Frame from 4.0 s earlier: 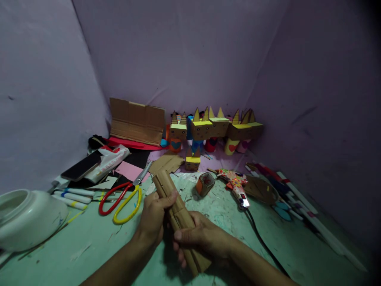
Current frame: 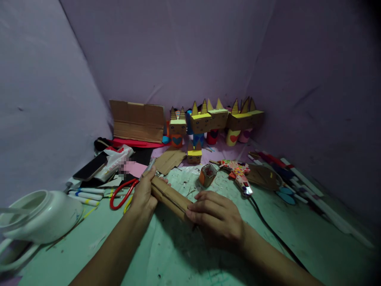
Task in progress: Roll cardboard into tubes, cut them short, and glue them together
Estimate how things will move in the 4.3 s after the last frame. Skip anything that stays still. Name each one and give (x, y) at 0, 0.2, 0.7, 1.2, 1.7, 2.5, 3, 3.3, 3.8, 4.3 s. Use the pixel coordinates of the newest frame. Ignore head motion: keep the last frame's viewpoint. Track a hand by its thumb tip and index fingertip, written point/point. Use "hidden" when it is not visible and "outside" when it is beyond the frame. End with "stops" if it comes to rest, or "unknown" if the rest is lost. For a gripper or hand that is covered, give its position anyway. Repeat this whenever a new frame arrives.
long brown cardboard tube: (172, 199) (158, 192) (180, 226) (193, 179) (195, 184) (194, 193) (204, 193) (224, 197) (225, 193) (166, 169)
left hand: (157, 167)/(156, 172) (150, 162)/(144, 167) (188, 179)/(183, 174) (180, 197)/(183, 193) (178, 200)/(182, 187) (185, 208)/(187, 208) (204, 216)/(205, 213) (215, 223)/(208, 227) (215, 221)/(210, 213) (177, 176)/(174, 182)
right hand: (195, 217)/(185, 220) (191, 222)/(176, 223) (182, 235)/(172, 213) (224, 176)/(232, 156) (218, 177)/(220, 179) (204, 194)/(207, 199) (206, 194)/(194, 175) (227, 180)/(226, 177) (269, 180)/(229, 164) (201, 184)/(206, 161)

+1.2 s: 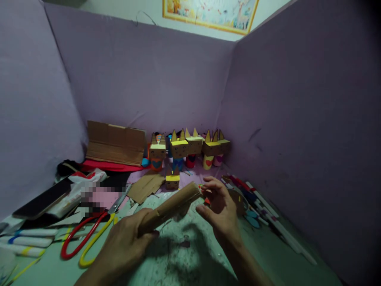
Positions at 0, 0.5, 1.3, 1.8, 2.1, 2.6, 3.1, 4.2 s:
long brown cardboard tube: (168, 209) (170, 216) (168, 227) (177, 227) (196, 229) (198, 224) (141, 199) (143, 200)
short orange-covered cardboard tube: (208, 200) (208, 200) (208, 200) (208, 200) (208, 200) (208, 200) (184, 202) (174, 211)
left hand: (154, 233)/(157, 227) (151, 237)/(156, 220) (157, 247)/(160, 247) (176, 256)/(177, 251) (187, 263)/(180, 269) (187, 259)/(184, 249) (151, 208)/(148, 215) (152, 209)/(150, 216)
right hand: (195, 207)/(202, 186) (191, 208)/(193, 209) (177, 227)/(181, 233) (177, 229)/(169, 206) (197, 212)/(197, 207) (226, 213)/(199, 194) (177, 214)/(183, 188) (176, 201)/(172, 205)

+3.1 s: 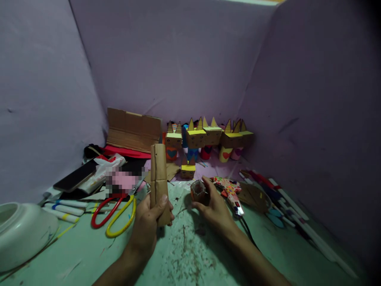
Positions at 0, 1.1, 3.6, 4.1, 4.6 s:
long brown cardboard tube: (160, 184) (161, 185) (211, 219) (202, 200) (203, 203)
short orange-covered cardboard tube: (199, 191) (190, 199) (146, 176) stops
left hand: (170, 194)/(166, 199) (170, 195)/(168, 201) (205, 242)/(200, 246) (201, 226)/(196, 227) (210, 230)/(200, 231)
right hand: (193, 202)/(200, 178) (194, 189)/(188, 193) (229, 175)/(230, 181) (215, 185)/(204, 181) (206, 192)/(197, 189)

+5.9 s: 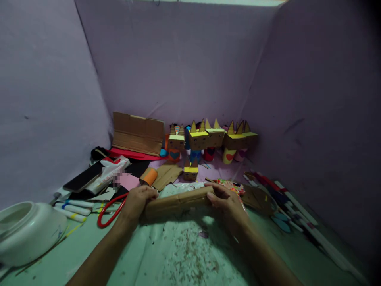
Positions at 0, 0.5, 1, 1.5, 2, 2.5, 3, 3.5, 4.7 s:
long brown cardboard tube: (177, 204) (189, 237) (191, 250) (193, 241) (209, 244) (192, 236) (201, 244) (124, 164) (187, 197)
short orange-covered cardboard tube: (149, 177) (149, 177) (149, 177) (149, 177) (149, 177) (149, 177) (149, 177) (149, 177) (205, 221)
left hand: (160, 191)/(157, 195) (206, 243)/(199, 243) (208, 239)/(202, 239) (206, 230)/(203, 231) (184, 218)/(181, 191) (177, 203)/(173, 190) (174, 224)/(188, 203) (136, 181)/(135, 174) (190, 230)/(192, 213)
right hand: (207, 194)/(205, 185) (198, 201)/(190, 196) (198, 196)/(194, 203) (199, 202)/(186, 202) (192, 251)/(185, 236) (182, 255)/(173, 231) (184, 229)/(180, 238) (179, 199)/(175, 192) (204, 239)/(199, 207)

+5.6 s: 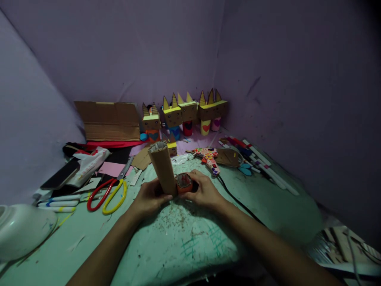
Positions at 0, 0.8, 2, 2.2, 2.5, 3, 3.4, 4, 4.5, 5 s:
long brown cardboard tube: (164, 169) (163, 170) (160, 169) (160, 169) (159, 169) (158, 167) (155, 166) (157, 168) stops
right hand: (179, 196)/(178, 182) (179, 196)/(179, 181) (179, 196)/(180, 185) (180, 196)/(180, 185) (180, 195)/(180, 185) (179, 195)/(179, 184) (180, 194)/(180, 186) (180, 205)/(180, 176) (270, 159)/(262, 161) (263, 170)/(262, 170)

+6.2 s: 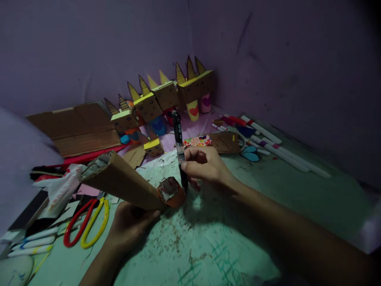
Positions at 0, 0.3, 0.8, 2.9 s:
black pen: (180, 152) (205, 155) (194, 154) (207, 131)
right hand: (182, 170)/(185, 169) (186, 165)/(188, 160) (182, 163)/(181, 162) (189, 131)/(197, 147)

